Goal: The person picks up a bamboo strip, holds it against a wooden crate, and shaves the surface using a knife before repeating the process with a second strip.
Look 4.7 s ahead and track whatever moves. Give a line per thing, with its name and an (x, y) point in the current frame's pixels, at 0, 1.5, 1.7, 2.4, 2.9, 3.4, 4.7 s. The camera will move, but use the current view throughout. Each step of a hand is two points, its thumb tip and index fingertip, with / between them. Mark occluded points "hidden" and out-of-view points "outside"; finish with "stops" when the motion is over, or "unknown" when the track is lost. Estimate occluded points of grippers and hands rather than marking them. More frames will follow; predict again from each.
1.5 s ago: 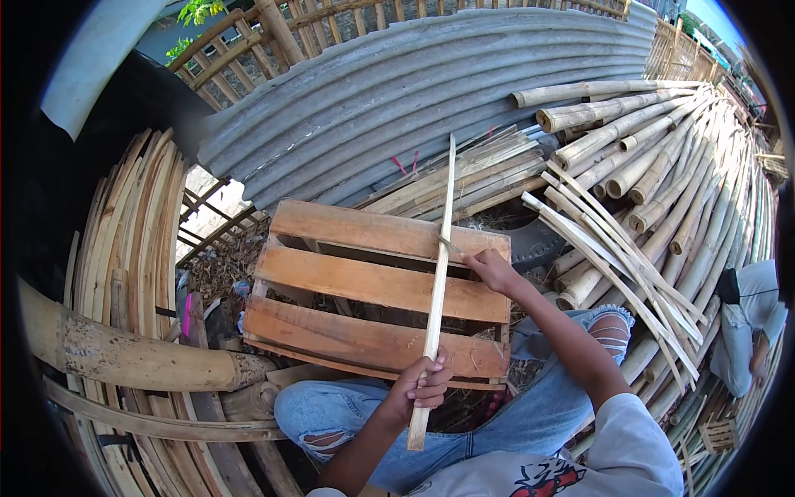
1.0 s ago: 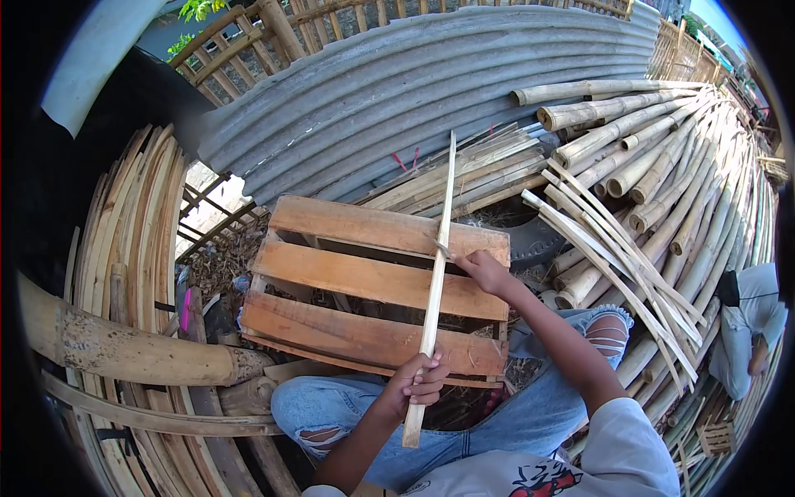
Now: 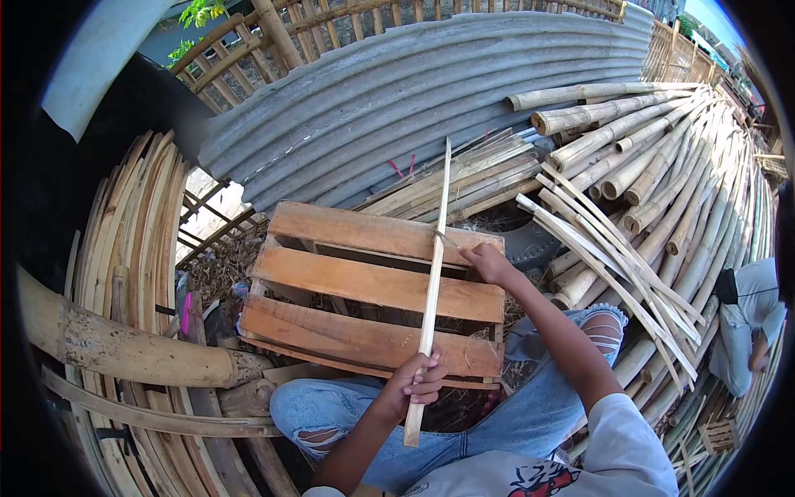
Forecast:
knife with pink handle: (455, 246) (438, 264) (450, 261) (435, 268) (443, 281) (453, 257) (433, 307)
right hand: (457, 254)/(471, 268) (447, 264)/(464, 278) (454, 263)/(467, 278) (437, 275)/(462, 286) (440, 283)/(468, 292) (455, 272)/(478, 285) (445, 298)/(466, 305)

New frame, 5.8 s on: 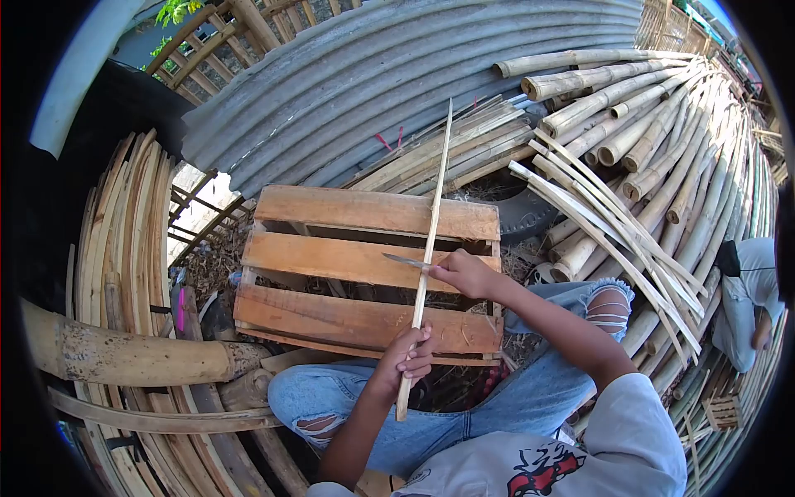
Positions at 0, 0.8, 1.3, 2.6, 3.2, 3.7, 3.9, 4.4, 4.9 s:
knife with pink handle: (422, 266) (449, 224) (431, 248) (444, 239) (441, 234) (462, 216) (439, 246) (462, 216) (436, 241)
left hand: (427, 332)/(428, 332) (444, 337)/(438, 336) (437, 333)/(430, 331) (437, 340)/(434, 334) (438, 331)/(433, 329) (435, 337)/(432, 336) (431, 335)/(428, 338) stops
right hand: (433, 256)/(454, 266) (452, 235)/(473, 250) (436, 260)/(461, 268) (450, 238)/(473, 250) (446, 236)/(469, 245) (460, 225)/(477, 241) (448, 238)/(467, 253) (459, 223)/(475, 240) (446, 238)/(467, 252)

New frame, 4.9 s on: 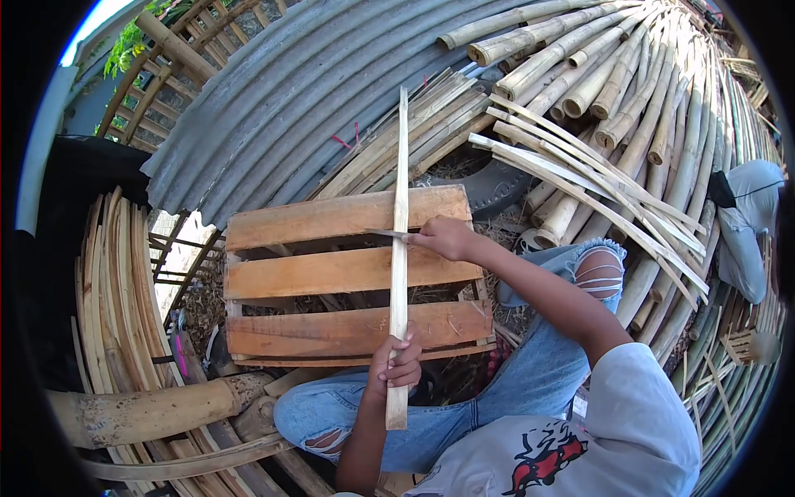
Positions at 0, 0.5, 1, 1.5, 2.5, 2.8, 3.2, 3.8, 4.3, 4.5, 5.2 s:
long thin bamboo strip: (399, 257) (399, 260) (400, 259) (413, 275) (415, 299) (413, 304) (403, 314) (405, 306) (395, 306) stops
knife with pink handle: (402, 236) (400, 248) (418, 215) (430, 205) (417, 234) (411, 244) (415, 307) (410, 330) (422, 299) (428, 281) (430, 272)
left hand: (406, 340)/(405, 337) (404, 332)/(405, 341) (410, 330)/(412, 340) (431, 387)/(430, 388) (422, 336)/(425, 340) (422, 337)/(422, 341) (418, 343)/(415, 343) (421, 351)/(418, 340) (412, 348)/(408, 339) stops
right hand: (410, 232)/(438, 240) (408, 245)/(436, 250) (424, 219)/(447, 221) (420, 206)/(432, 228) (406, 254)/(417, 258) (412, 258)/(433, 265) (420, 309)/(444, 314) (411, 335)/(435, 331) (423, 333)/(436, 331) (446, 311)/(447, 318) (440, 299)/(439, 307)

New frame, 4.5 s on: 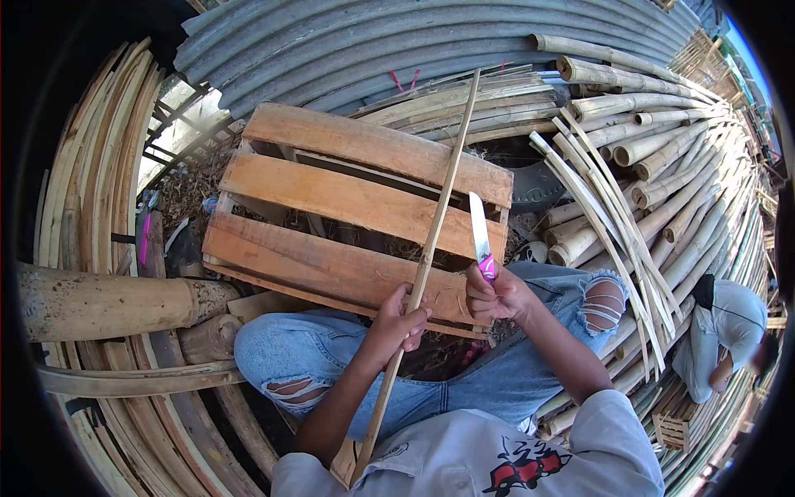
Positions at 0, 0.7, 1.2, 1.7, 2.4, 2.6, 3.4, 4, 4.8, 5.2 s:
long thin bamboo strip: (426, 258) (428, 258) (428, 258) (428, 258) (429, 257) (428, 257) (419, 280) (412, 276) (415, 272) (416, 270)
knife with pink handle: (483, 248) (488, 241) (488, 236) (490, 234) (475, 235) (466, 233) (442, 292) (442, 257) (426, 275) (444, 261)
left hand: (430, 313)/(424, 302) (432, 312)/(424, 304) (432, 312)/(424, 304) (432, 313)/(425, 303) (434, 312)/(426, 303) (433, 311)/(427, 303) (428, 308)/(423, 308) (422, 309)/(415, 306) (420, 293)/(423, 308) (402, 280)/(419, 303)
right hand: (493, 285)/(485, 293) (490, 272)/(481, 279) (485, 261)/(479, 271) (489, 259)/(480, 268) (462, 249)/(452, 256) (463, 249)/(451, 258) (448, 301)/(457, 307) (450, 271)/(462, 276) (433, 284)/(446, 288) (451, 274)/(458, 278)

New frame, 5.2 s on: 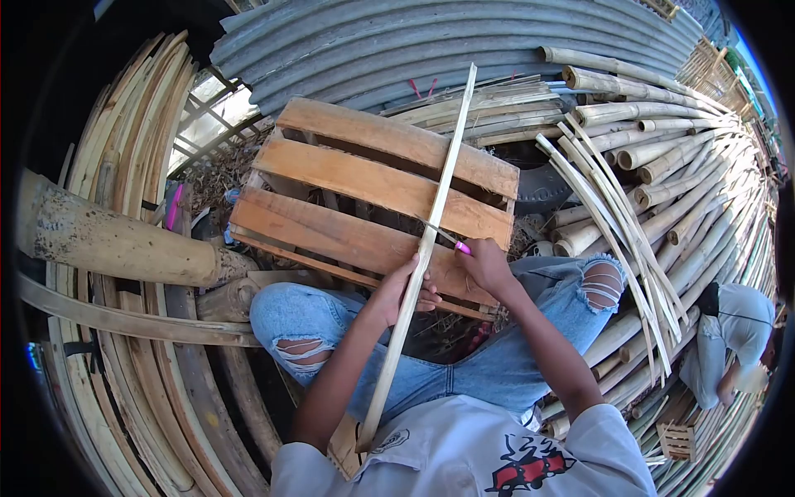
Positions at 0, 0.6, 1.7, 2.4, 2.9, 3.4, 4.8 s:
knife with pink handle: (453, 241) (455, 236) (438, 244) (446, 225) (439, 241) (464, 205) (467, 185)
left hand: (414, 253)/(429, 276) (415, 253)/(429, 270) (430, 263)/(427, 276) (418, 253)/(419, 276) (418, 255)/(422, 281) (426, 261)/(429, 285) (423, 266)/(424, 290)
right hand: (459, 252)/(466, 258) (460, 244)/(468, 251) (454, 244)/(466, 249) (456, 232)/(469, 241) (457, 241)/(470, 247) (472, 218)/(483, 226) (475, 205)/(484, 212)

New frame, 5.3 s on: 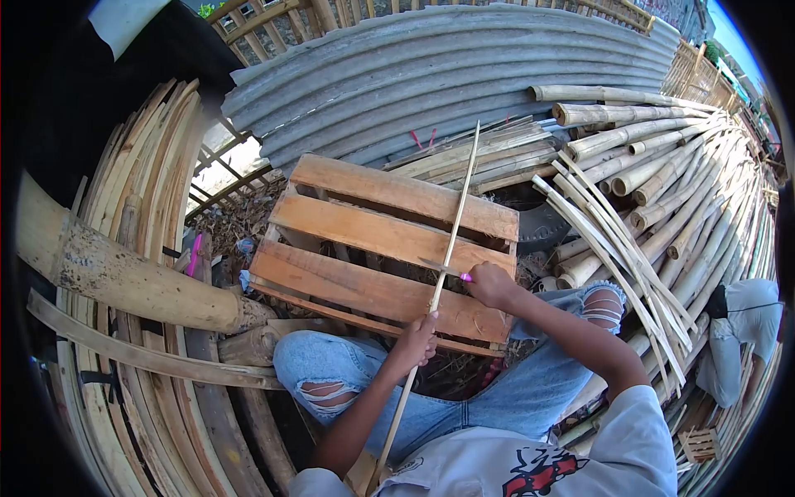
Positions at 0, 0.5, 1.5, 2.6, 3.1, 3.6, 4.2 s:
long thin bamboo strip: (437, 293) (441, 289) (439, 283) (446, 285) (448, 283) (462, 264) (456, 265)
knife with pink handle: (455, 273) (459, 273) (440, 294) (467, 235) (458, 246) stops
left hand: (435, 313)/(432, 334) (434, 319)/(429, 336) (434, 309)/(430, 328) (439, 315)/(437, 337) (442, 307)/(438, 327) (446, 307)/(447, 311) (438, 286)/(444, 314)
right hand: (470, 277)/(481, 280) (477, 274)/(485, 275) (461, 291)/(470, 292) (481, 245)/(490, 251) (474, 254)/(481, 258) (476, 257)/(483, 259) (476, 262)/(479, 260)

